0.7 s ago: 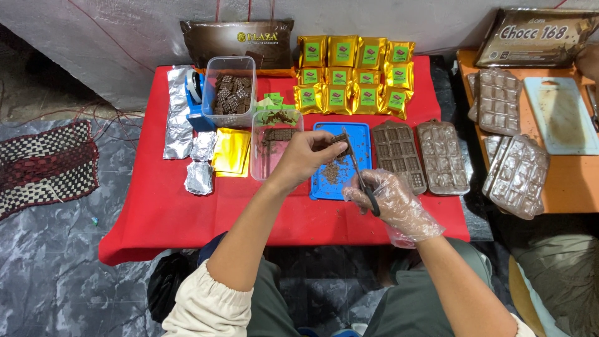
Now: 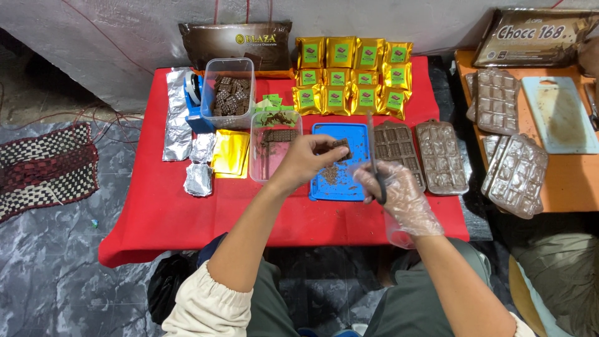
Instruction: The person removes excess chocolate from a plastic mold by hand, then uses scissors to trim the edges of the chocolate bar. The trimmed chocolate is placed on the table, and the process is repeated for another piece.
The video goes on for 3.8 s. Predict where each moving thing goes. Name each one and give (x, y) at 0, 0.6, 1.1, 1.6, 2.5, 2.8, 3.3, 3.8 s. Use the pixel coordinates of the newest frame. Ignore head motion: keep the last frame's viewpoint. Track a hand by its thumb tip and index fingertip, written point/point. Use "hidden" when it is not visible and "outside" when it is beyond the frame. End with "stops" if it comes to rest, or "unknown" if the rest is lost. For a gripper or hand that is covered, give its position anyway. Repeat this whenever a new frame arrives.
black-handled scissors: (374, 164) (375, 162) (378, 162) (388, 157) stops
small chocolate bar: (335, 149) (347, 167) (348, 163) (358, 155) (361, 149) (362, 152) (361, 159) (361, 158)
left hand: (348, 150)/(343, 153) (355, 176)/(351, 178) (357, 170)/(357, 168) (362, 155)/(361, 157) (355, 152)/(355, 152) (357, 156)/(355, 155) (355, 154)/(357, 152) (362, 163)/(361, 157)
right hand: (356, 173)/(357, 175) (357, 173)/(356, 178) (360, 168)/(360, 179) (368, 166)/(368, 165) (373, 157)/(375, 158) (372, 160)/(373, 159) stops

